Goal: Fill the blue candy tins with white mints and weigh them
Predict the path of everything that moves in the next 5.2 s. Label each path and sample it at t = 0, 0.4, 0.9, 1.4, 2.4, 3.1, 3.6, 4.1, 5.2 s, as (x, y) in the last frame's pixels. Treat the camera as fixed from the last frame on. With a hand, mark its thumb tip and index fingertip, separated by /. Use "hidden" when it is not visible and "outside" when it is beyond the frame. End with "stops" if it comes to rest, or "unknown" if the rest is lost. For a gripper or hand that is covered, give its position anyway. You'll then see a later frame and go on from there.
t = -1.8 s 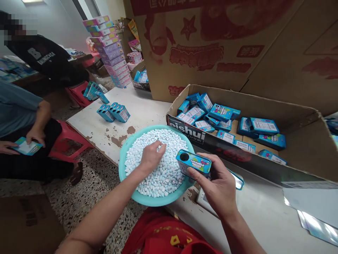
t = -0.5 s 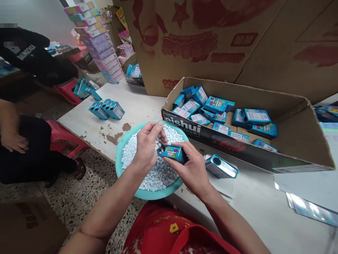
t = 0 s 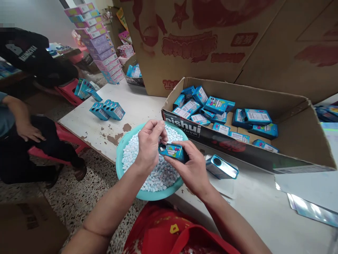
blue candy tin: (172, 152) (196, 163) (281, 200) (278, 202) stops
blue candy tin: (222, 167) (222, 167) (222, 167) (222, 167) (169, 155) (230, 167) (228, 169) stops
blue candy tin: (257, 116) (257, 116) (257, 116) (257, 116) (257, 116) (257, 116) (257, 116) (260, 116) (277, 234)
handful of white mints: (161, 145) (155, 146) (151, 147) (147, 147) (154, 144) hidden hidden hidden hidden
left hand: (164, 121)/(162, 129) (161, 128)/(160, 132) (171, 151)/(167, 151) (146, 132)/(149, 137) (152, 117)/(152, 133) (158, 146)/(157, 142) (158, 170)/(155, 153) unknown
right hand: (167, 157)/(171, 147) (193, 167)/(200, 154) (281, 197)/(307, 206) (228, 175)/(248, 167) (161, 157)/(167, 148) (228, 166)/(236, 161) (276, 126)/(282, 116) (249, 101)/(252, 106) (251, 218)/(311, 239)

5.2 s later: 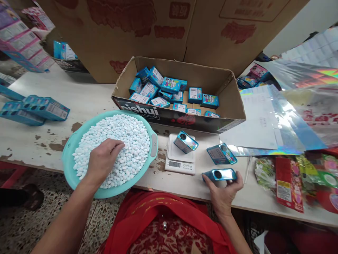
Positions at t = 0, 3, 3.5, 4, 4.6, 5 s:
blue candy tin: (186, 143) (72, 114) stops
blue candy tin: (220, 176) (213, 171) (174, 149) (136, 147) (127, 145) (129, 145)
handful of white mints: hidden hidden hidden (89, 144) (91, 145) (97, 143)
left hand: (123, 144)/(123, 146) (70, 111)/(68, 107) (119, 138)/(114, 137) (85, 126)/(91, 131) (80, 117)/(87, 128) (85, 110)/(95, 124)

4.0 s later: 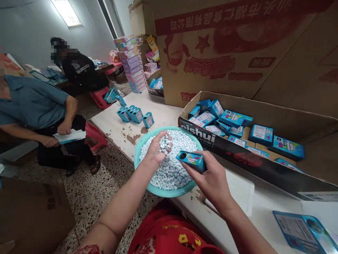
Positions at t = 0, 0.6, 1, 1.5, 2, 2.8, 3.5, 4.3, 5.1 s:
blue candy tin: (191, 161) (183, 156) (184, 156) (187, 155) (186, 156) (200, 155) (216, 168) (176, 155) (179, 155)
handful of white mints: (165, 144) (171, 145) (176, 145) (177, 145) (180, 147) hidden hidden (168, 140) (170, 140)
left hand: (169, 131)/(168, 135) (176, 126)/(171, 133) (181, 123)/(177, 132) (184, 123)/(182, 130) (185, 124)/(185, 131) (172, 128)/(172, 129) (176, 146)/(175, 147) (168, 124)/(166, 126) (173, 125)/(169, 126)
right hand: (185, 162)/(191, 155) (175, 158)/(181, 155) (177, 158)/(183, 152) (179, 158)/(185, 152) (180, 158)/(185, 150) (196, 159)/(205, 150) (209, 166)/(219, 160) (172, 157)/(177, 152) (175, 156)/(180, 149)

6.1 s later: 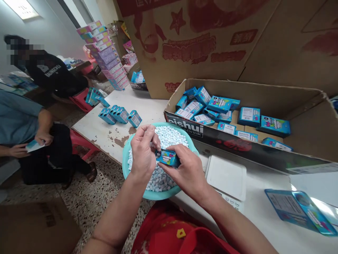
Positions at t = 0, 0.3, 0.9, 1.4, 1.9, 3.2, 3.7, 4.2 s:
blue candy tin: (167, 157) (168, 156) (236, 166) (236, 166) (236, 166) (236, 166) (235, 169) (193, 168)
blue candy tin: (247, 137) (247, 137) (247, 137) (247, 137) (248, 134) (300, 235) stops
handful of white mints: hidden hidden hidden hidden (165, 152) (153, 142) (152, 150) (169, 149)
left hand: (156, 125)/(154, 131) (157, 126)/(157, 132) (169, 153)/(166, 142) (169, 154)/(165, 148) (167, 152)/(165, 150) (154, 134)/(155, 135) (152, 137)/(155, 141) (170, 122)/(174, 134)
right hand: (160, 161)/(165, 152) (160, 160)/(165, 151) (230, 165)/(239, 159) (262, 127)/(267, 120) (243, 141)/(254, 134) (286, 218)/(301, 206) (232, 168)/(242, 164) (189, 171)/(192, 159)

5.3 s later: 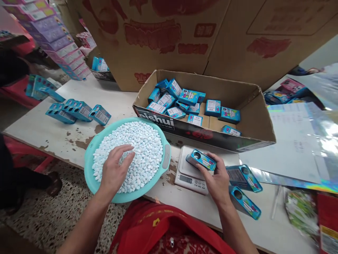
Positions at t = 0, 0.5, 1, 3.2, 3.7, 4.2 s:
blue candy tin: (201, 161) (201, 160) (201, 160) (71, 128) (83, 131) (83, 131)
left hand: (133, 154)/(134, 149) (135, 170)/(138, 165) (135, 173)/(138, 168) (75, 120)/(63, 124) (80, 129)/(78, 129) (125, 146)/(122, 141)
right hand: (198, 163)/(207, 153) (219, 168)/(222, 159) (219, 171)/(218, 159) unknown

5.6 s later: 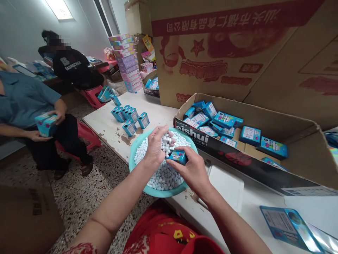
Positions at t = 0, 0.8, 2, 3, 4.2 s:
blue candy tin: (177, 157) (179, 154) (185, 156) (185, 159) (175, 152)
left hand: (170, 126)/(166, 131) (178, 128)/(173, 131) (166, 124)/(168, 125) unknown
right hand: (168, 158)/(174, 150) (170, 157)/(177, 148) (180, 159)/(187, 148) (181, 159)/(189, 150) (167, 155)/(176, 142)

